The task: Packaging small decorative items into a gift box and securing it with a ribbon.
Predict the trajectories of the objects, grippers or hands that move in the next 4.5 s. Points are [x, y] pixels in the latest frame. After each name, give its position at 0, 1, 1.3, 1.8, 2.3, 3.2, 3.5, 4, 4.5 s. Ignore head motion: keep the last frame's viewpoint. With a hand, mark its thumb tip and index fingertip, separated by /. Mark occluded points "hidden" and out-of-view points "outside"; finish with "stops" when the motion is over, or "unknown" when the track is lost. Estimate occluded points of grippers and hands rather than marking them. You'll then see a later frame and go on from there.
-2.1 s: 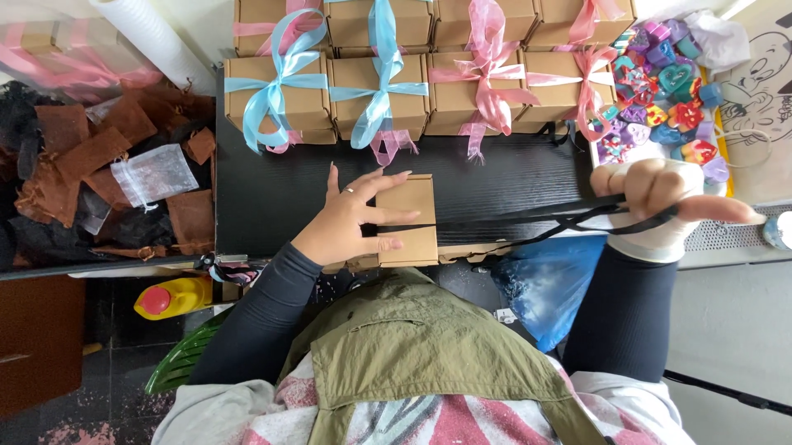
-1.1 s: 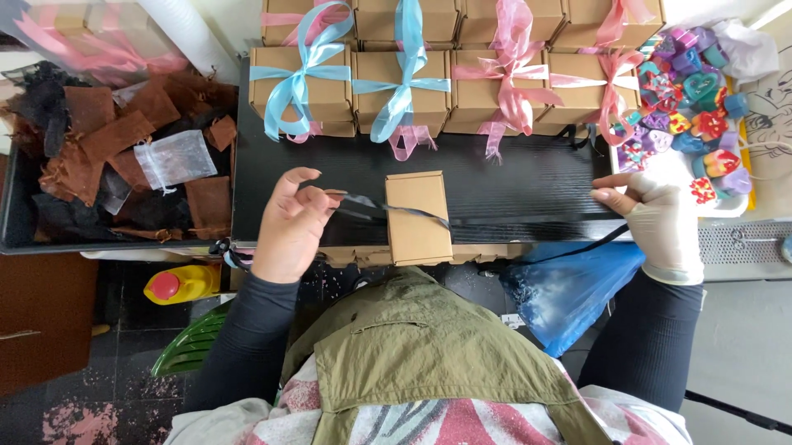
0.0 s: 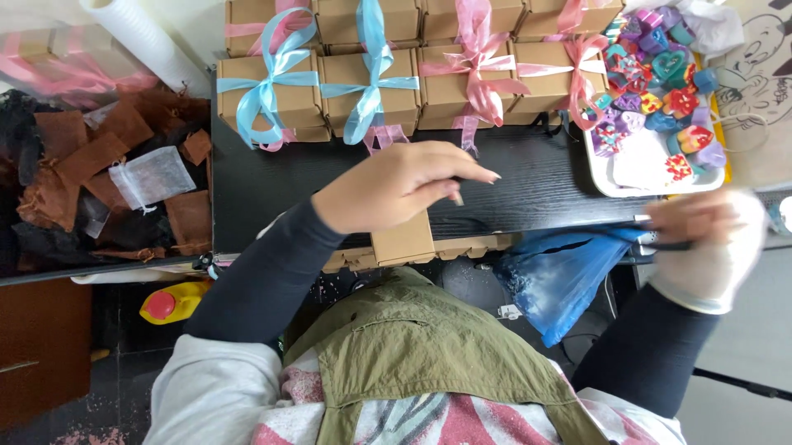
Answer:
small brown cardboard gift box: [402, 235] [402, 235] [402, 235] [395, 216] [402, 219] [417, 225] [422, 225] [417, 223] [452, 240]
black ribbon: [575, 235] [551, 242] [482, 265] [388, 217] [396, 204] [418, 227] [418, 227] [415, 225] [449, 240]
left hand: [450, 187]/[489, 171] [489, 269]/[509, 217] [438, 217]/[447, 211] [314, 234]/[349, 212] [377, 214]/[399, 201] [378, 230]/[402, 190] [388, 217]/[409, 177] [384, 188]/[392, 166] [352, 202]/[393, 206]
right hand: [730, 225]/[684, 225] outside/[748, 233] [704, 333]/[613, 323] [422, 203]/[428, 168] [430, 190]/[424, 170] [453, 249]/[466, 265] [453, 253]/[471, 275] [448, 249]/[457, 269] [496, 245]/[517, 265]

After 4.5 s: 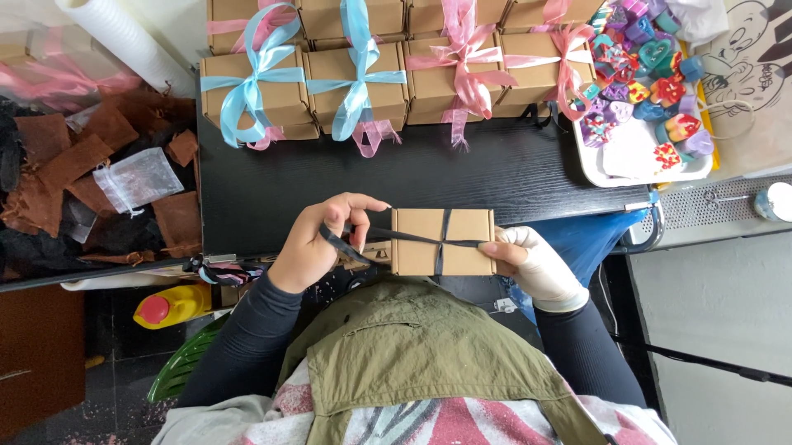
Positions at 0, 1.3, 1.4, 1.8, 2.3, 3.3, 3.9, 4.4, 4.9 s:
small brown cardboard gift box: [443, 241] [473, 173] [472, 173] [432, 223] [407, 220] [409, 199] [406, 200] stops
black ribbon: [439, 241] [448, 168] [447, 171] [437, 228] [406, 228] [421, 194] [406, 194] [370, 187] [402, 192]
left hand: [337, 207]/[381, 208] [429, 252]/[432, 267] [429, 255]/[430, 268] [365, 231]/[379, 200] [384, 228]/[371, 192] [396, 201]/[366, 179] [368, 213]/[367, 211] [205, 153]/[208, 150] [402, 200]/[391, 192]
right hand: [487, 244]/[509, 264] [482, 191]/[455, 205] [486, 187]/[453, 198] [487, 226]/[458, 216] [450, 233]/[450, 239] [449, 185]/[444, 203] [450, 182]/[442, 205] [448, 179]/[448, 207] [450, 181]/[450, 210]

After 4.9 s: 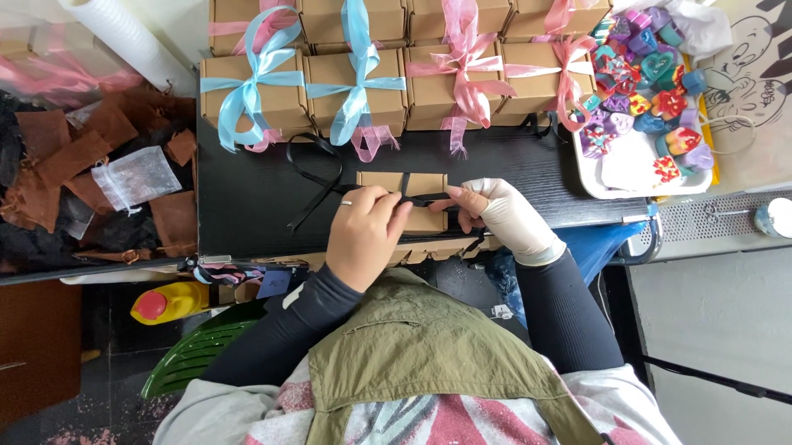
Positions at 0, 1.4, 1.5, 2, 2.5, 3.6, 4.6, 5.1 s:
small brown cardboard gift box: [406, 203] [419, 220] [420, 220] [425, 197] [421, 204] [423, 204] [406, 210] [407, 209]
black ribbon: [406, 198] [423, 190] [422, 189] [420, 191] [420, 198] [423, 208] [404, 210] [400, 209]
left hand: [406, 205]/[396, 197] [413, 211]/[424, 163] [413, 206]/[424, 167] [414, 192]/[414, 157] [413, 190]/[408, 153] [430, 235]/[438, 171] [365, 214]/[352, 229] [364, 235]/[357, 236]
right hand: [454, 187]/[454, 216] [428, 236]/[447, 231] [418, 248]/[427, 240] [428, 216]/[432, 204] [439, 237]/[454, 224] [462, 221]/[457, 210] [434, 203]/[434, 195] [444, 226]/[408, 202]

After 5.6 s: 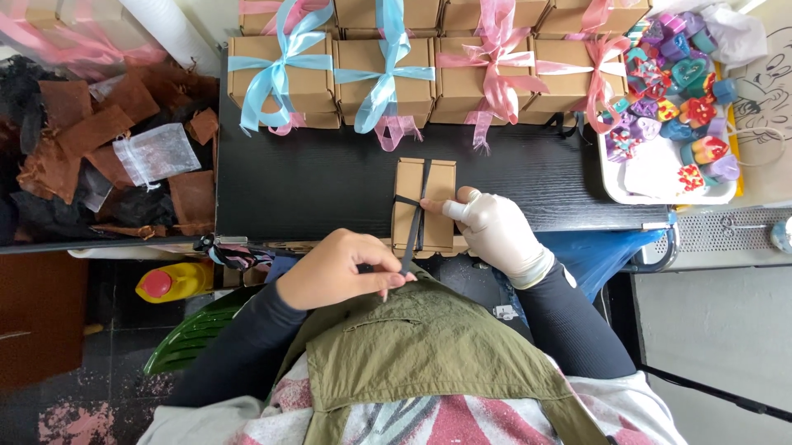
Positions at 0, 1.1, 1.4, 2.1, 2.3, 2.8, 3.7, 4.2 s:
left hand: [400, 283]/[400, 284] [385, 290]/[394, 286] [399, 265]/[410, 253] [397, 261]/[396, 245] [409, 220]/[431, 206] [423, 205]/[435, 201] [429, 209]/[400, 201] [445, 221]/[416, 131]
right hand: [463, 225]/[426, 202] [462, 220]/[432, 201] [465, 221]/[431, 201] [467, 220]/[429, 203] [469, 222]/[437, 207] [461, 221]/[444, 208] [459, 203]/[475, 215] [439, 197]/[445, 200]

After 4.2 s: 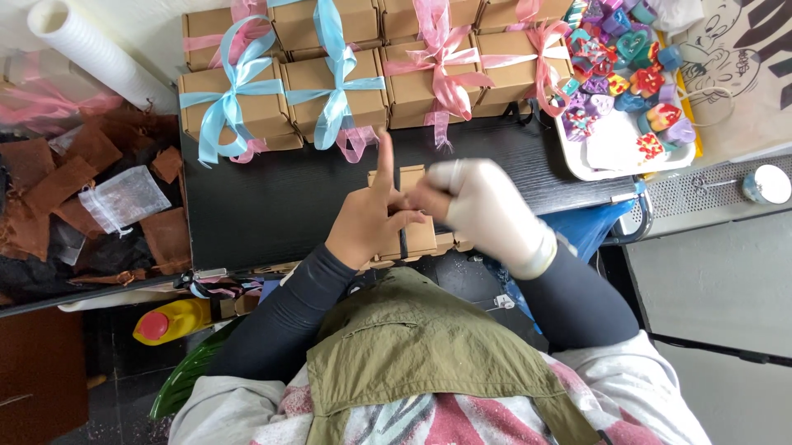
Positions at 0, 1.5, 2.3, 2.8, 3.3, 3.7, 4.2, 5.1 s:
small brown cardboard gift box: [403, 216] [413, 215] [407, 213] [419, 208] [419, 217] [413, 213] [413, 211] [260, 104]
black ribbon: [402, 210] [417, 210] [408, 211] [418, 211] [420, 218] [414, 217] [415, 214] [260, 105]
left hand: [423, 218]/[381, 134] [415, 220]/[421, 173] [382, 222]/[391, 203] [352, 228]/[349, 227] [354, 230]/[350, 227] [347, 225]/[346, 223] [381, 249]/[337, 181] [320, 143]/[220, 105]
right hand: [409, 196]/[416, 198] [429, 204]/[436, 198] [441, 201]/[446, 213] [464, 197]/[480, 215] [482, 199]/[483, 214] [530, 193]/[521, 204] [517, 177]/[505, 168] [544, 176]/[532, 168]

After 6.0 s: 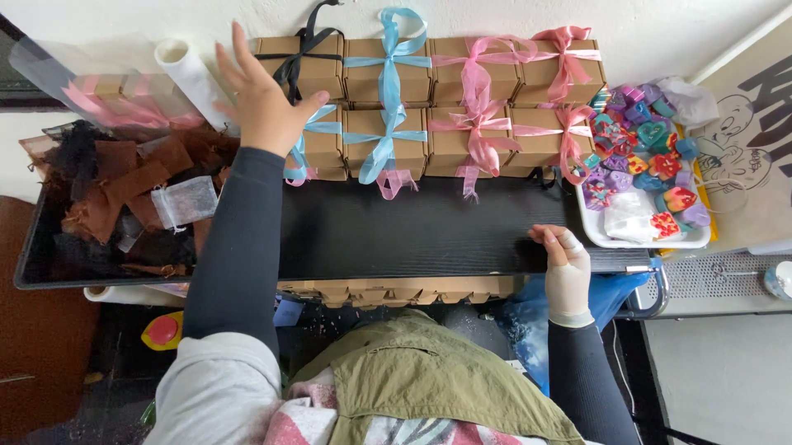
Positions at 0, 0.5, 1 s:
left hand: [324, 95]/[232, 26] [257, 277]/[199, 252] [260, 287]/[248, 277]
right hand: [546, 235]/[536, 232] [498, 297]/[498, 302] [375, 323]/[391, 309]

